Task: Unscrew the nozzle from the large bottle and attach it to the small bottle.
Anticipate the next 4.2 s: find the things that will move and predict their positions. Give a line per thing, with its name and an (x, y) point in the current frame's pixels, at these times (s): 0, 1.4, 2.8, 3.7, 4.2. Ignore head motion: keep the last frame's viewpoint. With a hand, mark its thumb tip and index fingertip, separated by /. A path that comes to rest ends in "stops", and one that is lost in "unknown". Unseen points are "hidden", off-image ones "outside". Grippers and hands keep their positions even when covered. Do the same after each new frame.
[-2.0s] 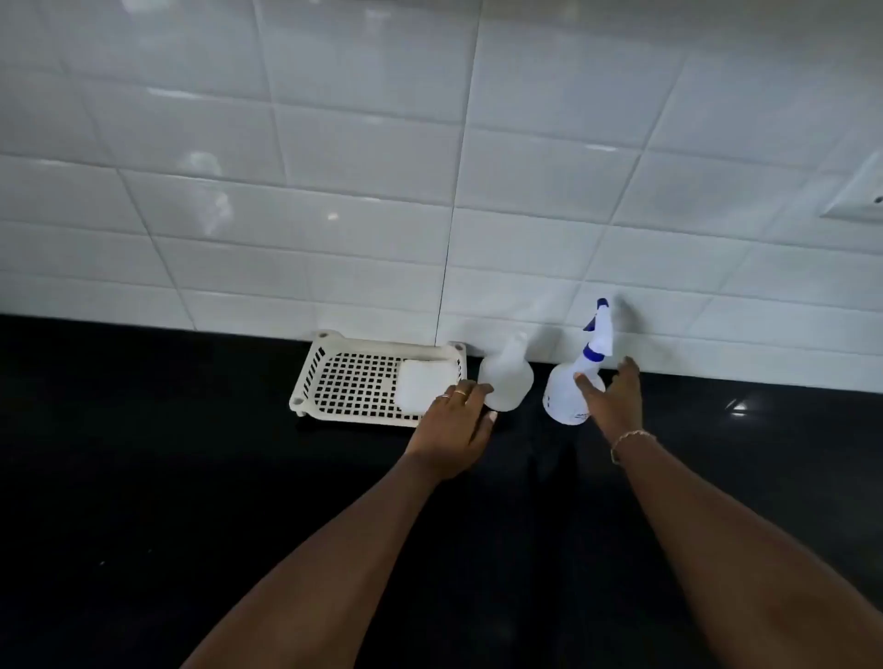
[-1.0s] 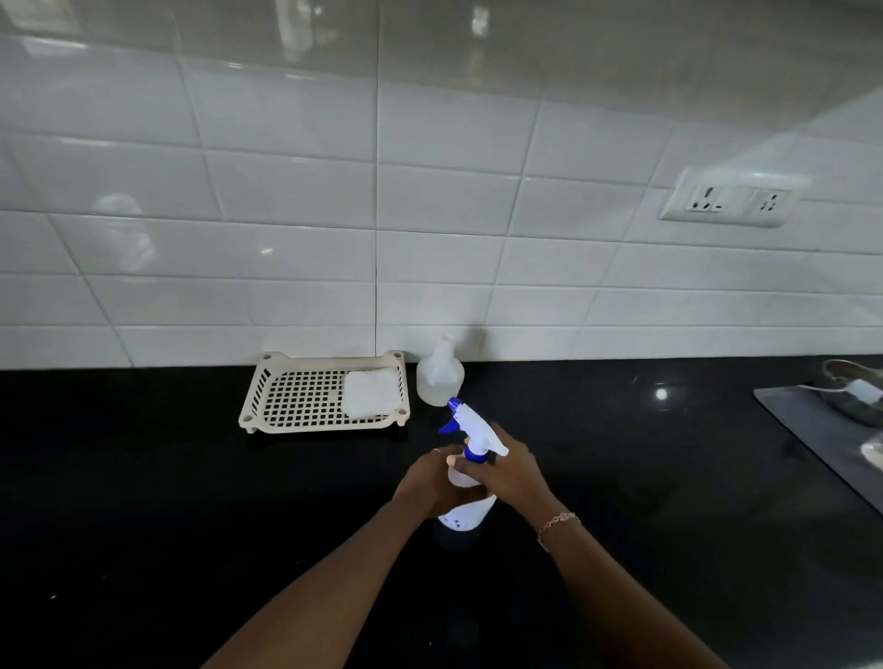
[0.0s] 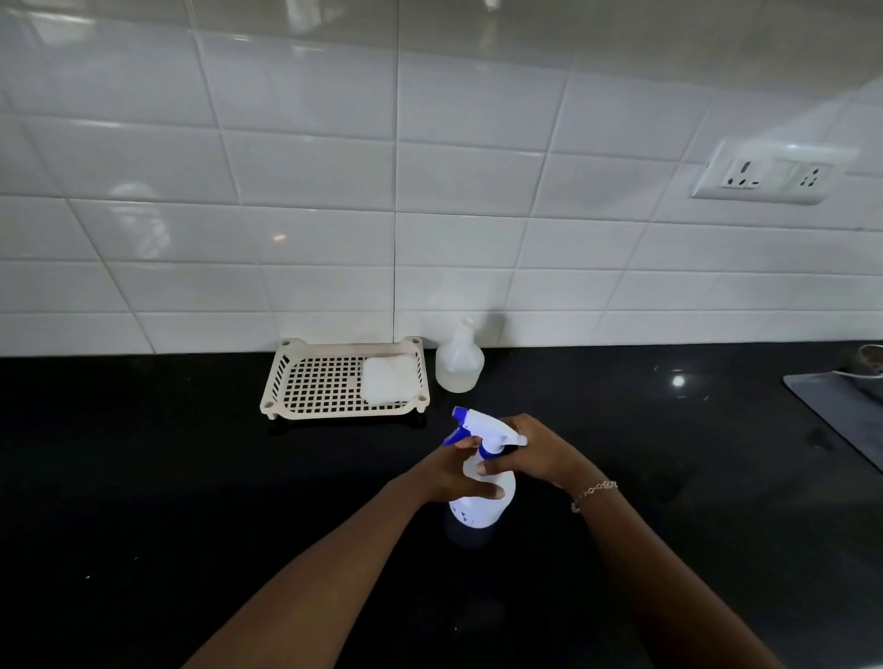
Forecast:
large white plastic bottle with dark markings: (481, 498) (487, 485) (500, 447) (545, 431) (545, 431)
small translucent plastic bottle: (459, 361) (459, 361) (459, 361) (468, 355) (478, 406)
blue and white spray nozzle with tube: (487, 430) (491, 423) (588, 235) (514, 238) (532, 251)
left hand: (504, 496)/(499, 450) (511, 477)/(492, 440) (528, 434)/(486, 405) (472, 349)/(453, 337) (491, 374)/(470, 363)
right hand: (474, 471)/(470, 448) (488, 456)/(485, 421) (566, 276)/(579, 236) (491, 257)/(499, 240) (507, 276)/(517, 257)

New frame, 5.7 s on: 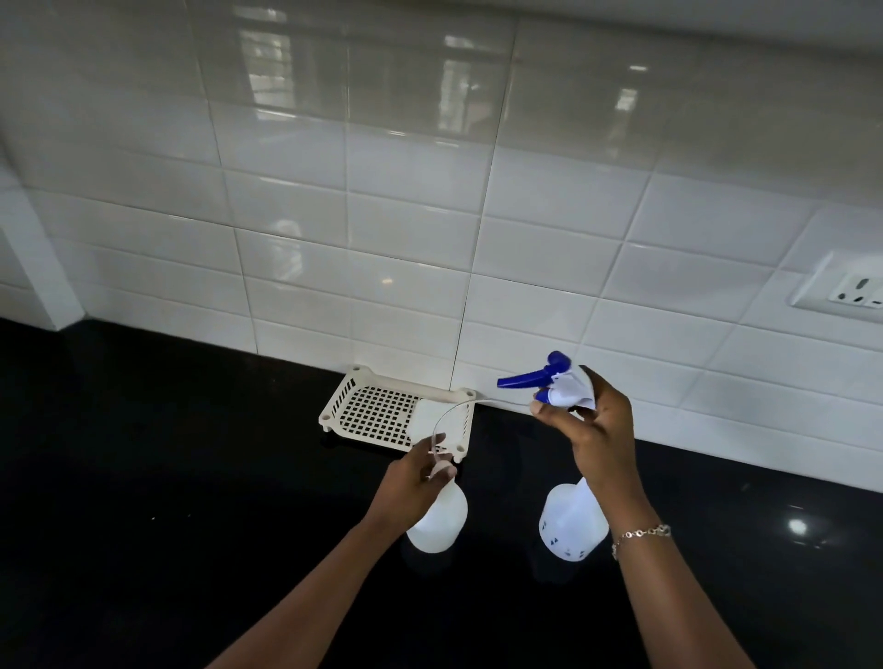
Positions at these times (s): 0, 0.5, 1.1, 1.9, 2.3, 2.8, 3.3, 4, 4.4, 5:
blue and white spray nozzle with tube: (563, 383) (504, 376) (432, 452) (434, 447) (432, 446) (435, 432) (441, 443) stops
left hand: (454, 470)/(445, 437) (455, 483)/(458, 449) (457, 499)/(449, 470) (459, 498)/(452, 474) (458, 498)/(442, 467) (456, 498)/(445, 471) (459, 496)/(457, 465) stops
right hand: (532, 405)/(543, 390) (499, 405)/(515, 400) (424, 474)/(437, 452) (434, 468)/(449, 464) (435, 470)/(442, 459) (417, 459)/(443, 448) (421, 474)/(446, 463) (430, 484)/(442, 462) (437, 486)/(439, 461) (427, 484)/(438, 459)

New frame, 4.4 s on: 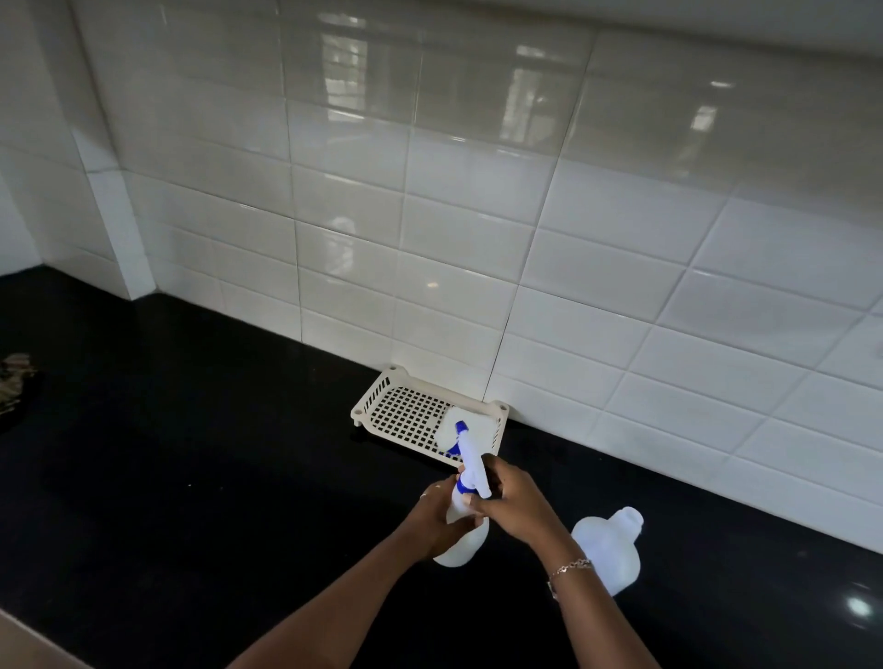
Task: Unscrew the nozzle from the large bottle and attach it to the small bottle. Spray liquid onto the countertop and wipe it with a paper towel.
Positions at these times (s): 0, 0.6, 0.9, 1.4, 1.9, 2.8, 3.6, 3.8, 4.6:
small translucent plastic bottle: (462, 537) (463, 536) (467, 542) (466, 540) (468, 548) (472, 548) (467, 538) (465, 535) (428, 608)
blue and white spray nozzle with tube: (470, 461) (468, 457) (473, 458) (471, 460) (487, 458) (480, 465) (489, 469) (490, 471) (451, 533)
left hand: (483, 512)/(480, 481) (484, 510)/(482, 481) (475, 510)/(474, 483) (478, 501)/(482, 480) (487, 493)/(492, 479) (488, 495)/(485, 500) (489, 546)/(478, 489) (481, 528)/(477, 497) (442, 657)/(428, 564)
right hand: (460, 498)/(465, 473) (450, 494)/(464, 471) (448, 489)/(473, 470) (463, 468)/(461, 470) (475, 470)/(476, 476) (478, 481)/(486, 484) (469, 496)/(476, 482) (467, 491)/(477, 481) (423, 563)/(432, 559)

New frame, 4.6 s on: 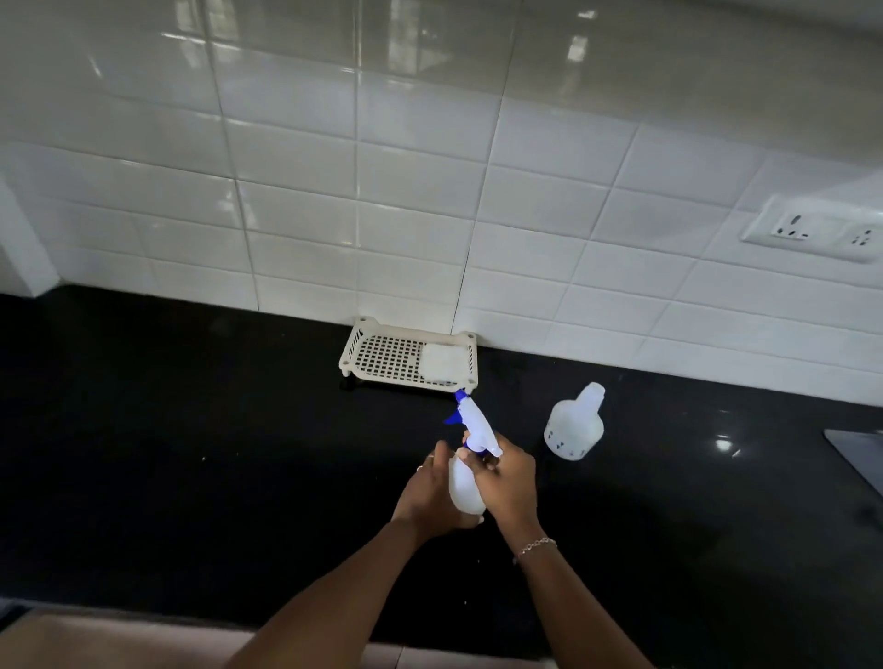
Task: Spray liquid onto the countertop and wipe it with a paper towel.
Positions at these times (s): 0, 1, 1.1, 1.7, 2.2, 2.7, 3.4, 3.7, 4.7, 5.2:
small translucent plastic bottle: (468, 486) outside outside (455, 668) (459, 627) (464, 517) (513, 417) (509, 378) (511, 363) (517, 363)
blue and white spray nozzle with tube: (476, 425) (446, 573) (440, 567) (449, 545) (464, 507) (476, 414) (546, 352) (542, 322) (534, 310) (532, 309)
left hand: (485, 516)/(455, 459) outside/(454, 650) outside/(452, 652) outside/(460, 627) outside/(464, 569) (472, 561)/(469, 450) (512, 433)/(500, 404) (503, 393)/(502, 373) (492, 379)/(497, 359) (429, 364)/(437, 349)
right hand: (459, 452)/(466, 447) (427, 646)/(417, 611) (422, 637)/(415, 605) (432, 609)/(427, 577) (436, 564)/(455, 527) (444, 453)/(459, 451) (518, 375)/(535, 374) (519, 339)/(531, 339) (520, 353)/(535, 326) (465, 355)/(465, 340)

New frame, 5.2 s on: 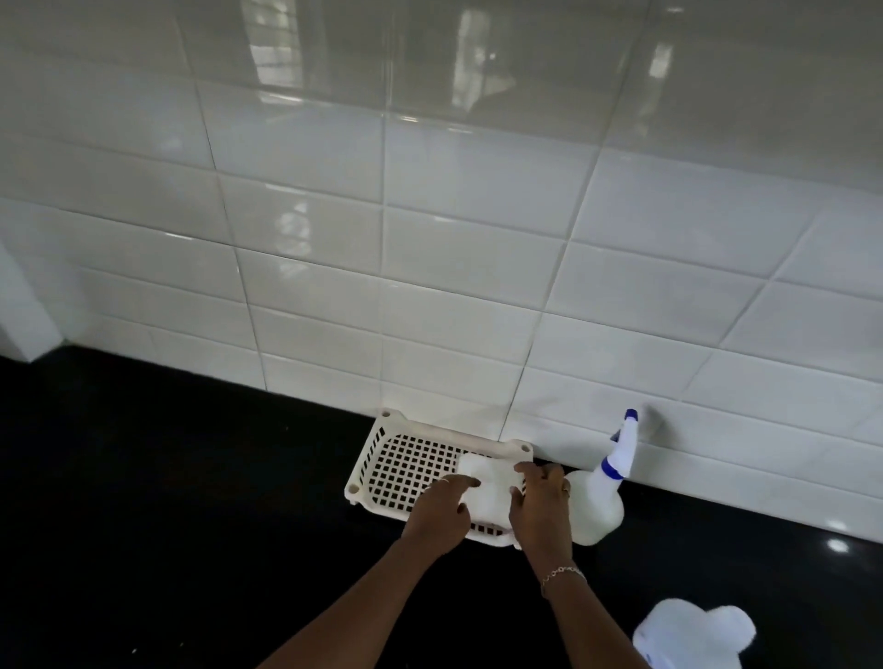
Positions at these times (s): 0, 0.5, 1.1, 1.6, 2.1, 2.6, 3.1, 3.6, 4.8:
white paper towel: (490, 490) (489, 490) (486, 487) (456, 571) outside outside (367, 664) (463, 668) outside
left hand: (465, 504)/(478, 477) (474, 514)/(484, 482) (459, 487)/(465, 475) (440, 557)/(438, 570) (359, 668)/outside (331, 617)/(328, 625) (323, 611)/(323, 629) (318, 611)/(322, 614) (287, 611)/(287, 628)
right hand: (516, 493)/(517, 468) (505, 465)/(502, 453) (511, 471)/(509, 466) (487, 604)/(468, 595) outside outside/(394, 620) outside/(341, 639) outside/(457, 651) outside/(358, 653)

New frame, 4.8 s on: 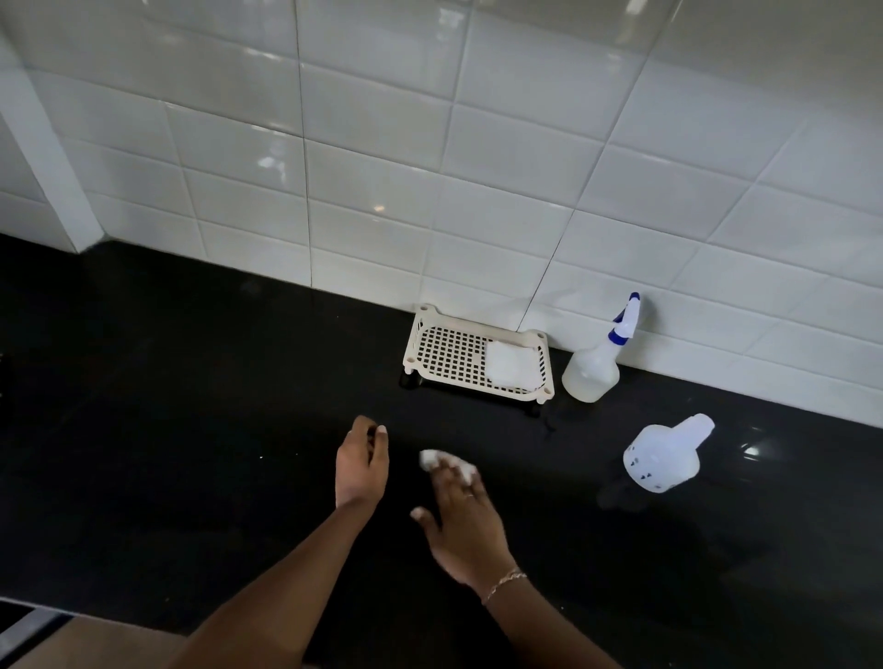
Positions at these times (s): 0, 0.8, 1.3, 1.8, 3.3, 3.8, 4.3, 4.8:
white paper towel: (447, 465) (532, 491) (470, 569) (490, 486) hidden hidden hidden outside
left hand: (380, 428)/(383, 438) (375, 483)/(377, 482) (387, 509)/(382, 495) (374, 505)/(373, 491) (382, 505)/(386, 497) (383, 509)/(385, 500) stops
right hand: (417, 506)/(436, 455) (499, 519)/(515, 474) (431, 654)/(450, 561) (472, 523)/(492, 481) (611, 626)/(592, 603) (566, 596)/(557, 582) (595, 621)/(573, 604) outside/(519, 655)

